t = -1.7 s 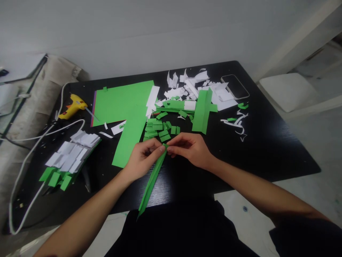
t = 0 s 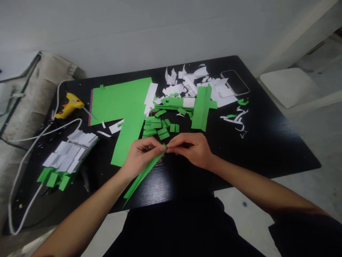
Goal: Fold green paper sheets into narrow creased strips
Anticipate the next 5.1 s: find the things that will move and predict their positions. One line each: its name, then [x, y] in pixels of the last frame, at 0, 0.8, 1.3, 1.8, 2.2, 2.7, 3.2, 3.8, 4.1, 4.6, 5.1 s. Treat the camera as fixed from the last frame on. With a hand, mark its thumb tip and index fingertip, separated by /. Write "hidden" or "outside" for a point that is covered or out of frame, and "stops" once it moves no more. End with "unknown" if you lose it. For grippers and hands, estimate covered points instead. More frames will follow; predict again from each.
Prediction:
long folded green paper strip: [144, 173] [144, 175] [147, 178] [148, 177] [145, 177] [145, 179] [144, 180] [151, 173] [157, 158] [166, 137] [158, 142]
left hand: [167, 148]/[163, 153] [166, 147]/[162, 153] [165, 145]/[161, 148] [165, 146]/[162, 149] [163, 142]/[159, 148] [165, 145]/[161, 150] [165, 145]/[161, 150] [167, 144]/[164, 151] [166, 146]/[163, 150] [160, 144]/[158, 143] [148, 136]/[145, 133]
right hand: [167, 152]/[168, 149] [165, 150]/[167, 148] [165, 152]/[168, 150] [165, 150]/[169, 149] [166, 151]/[166, 142] [166, 150]/[166, 145] [167, 149]/[167, 145] [168, 141]/[170, 143] [174, 132]/[176, 135] [177, 127]/[180, 127] [167, 149]/[168, 146]

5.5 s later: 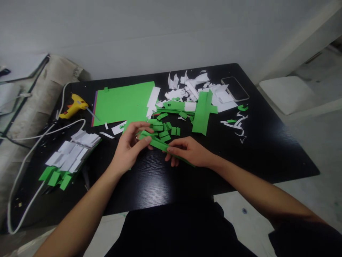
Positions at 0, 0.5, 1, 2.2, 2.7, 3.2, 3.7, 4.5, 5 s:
long folded green paper strip: [165, 148] [174, 157] [179, 161] [185, 176] [187, 175] [188, 176] [188, 177] [187, 177] [184, 181]
left hand: [152, 137]/[150, 127] [160, 140]/[160, 139] [161, 138]/[157, 147] [169, 154]/[165, 158] [167, 152]/[170, 148] [168, 154]/[170, 151] [168, 154]/[170, 151] [165, 151]/[165, 152] [165, 151]/[163, 156]

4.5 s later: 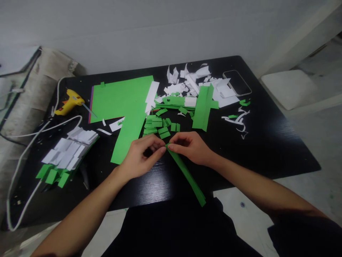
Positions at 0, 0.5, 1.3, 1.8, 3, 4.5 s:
long folded green paper strip: [186, 173] [184, 178] [185, 167] [180, 161] [164, 153] [163, 168]
left hand: [164, 148]/[164, 149] [164, 148]/[163, 153] [161, 143]/[159, 148] [160, 139]/[159, 144] [161, 150]/[162, 152] [161, 167]/[162, 170]
right hand: [166, 149]/[169, 149] [166, 146]/[169, 151] [164, 149]/[165, 157] [163, 149]/[164, 157] [164, 156]/[167, 161] [164, 171]/[168, 178]

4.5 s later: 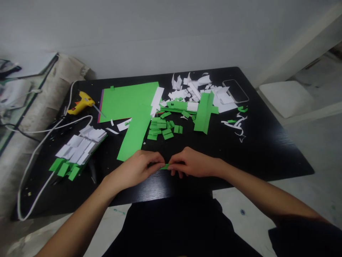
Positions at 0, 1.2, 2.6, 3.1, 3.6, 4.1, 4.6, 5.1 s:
long folded green paper strip: [166, 166] [167, 170] [167, 168] [165, 166] [163, 166] [162, 165] [168, 159] [166, 159]
left hand: [164, 165]/[165, 168] [164, 168]/[167, 171] [165, 166]/[168, 168] [165, 165]/[168, 166] [166, 164]/[168, 165] [167, 163]/[168, 164] [155, 160]/[155, 164] [153, 158]/[153, 161]
right hand: [167, 169]/[170, 176] [170, 172]/[170, 176] [172, 167]/[171, 168] [172, 167]/[171, 165] [171, 167]/[171, 164] [172, 163]/[171, 163] [186, 153]/[188, 155] [193, 151]/[189, 146]

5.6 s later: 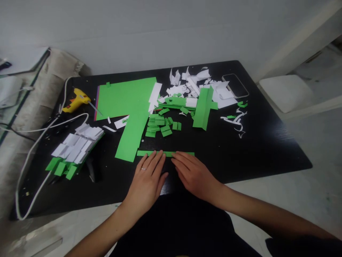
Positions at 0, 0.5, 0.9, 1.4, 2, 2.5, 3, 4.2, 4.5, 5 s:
left hand: [165, 172]/[168, 156] [166, 171]/[165, 154] [159, 169]/[159, 153] [158, 168]/[157, 152] [159, 168]/[157, 151] [187, 174]/[182, 154] [168, 175]/[166, 154] [168, 172]/[165, 154] [166, 172]/[164, 154] [159, 171]/[157, 153]
right hand: [179, 167]/[170, 160] [178, 169]/[166, 158] [178, 168]/[168, 155] [165, 173]/[166, 153] [187, 169]/[190, 150] [188, 168]/[190, 151] [188, 168]/[188, 151] [172, 169]/[165, 155] stops

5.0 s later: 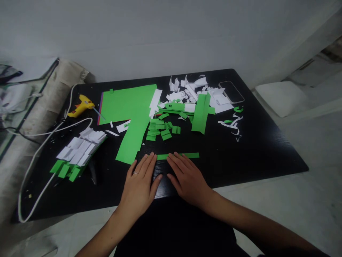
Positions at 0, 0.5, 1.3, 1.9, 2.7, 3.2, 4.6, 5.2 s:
long folded green paper strip: [172, 156] [172, 156] [172, 156] [170, 156] [172, 156] [169, 156] [162, 157] [169, 135]
left hand: [159, 174]/[157, 156] [159, 174]/[158, 157] [159, 173]/[159, 157] [161, 172]/[158, 155] [178, 174]/[174, 156] [158, 172]/[155, 155] [155, 172]/[152, 156] [152, 130]/[145, 118]
right hand: [170, 174]/[165, 159] [169, 174]/[165, 159] [166, 173]/[165, 156] [183, 170]/[186, 154] [183, 170]/[186, 154] [183, 170]/[185, 153] [174, 158]/[170, 154] [173, 139]/[169, 136]

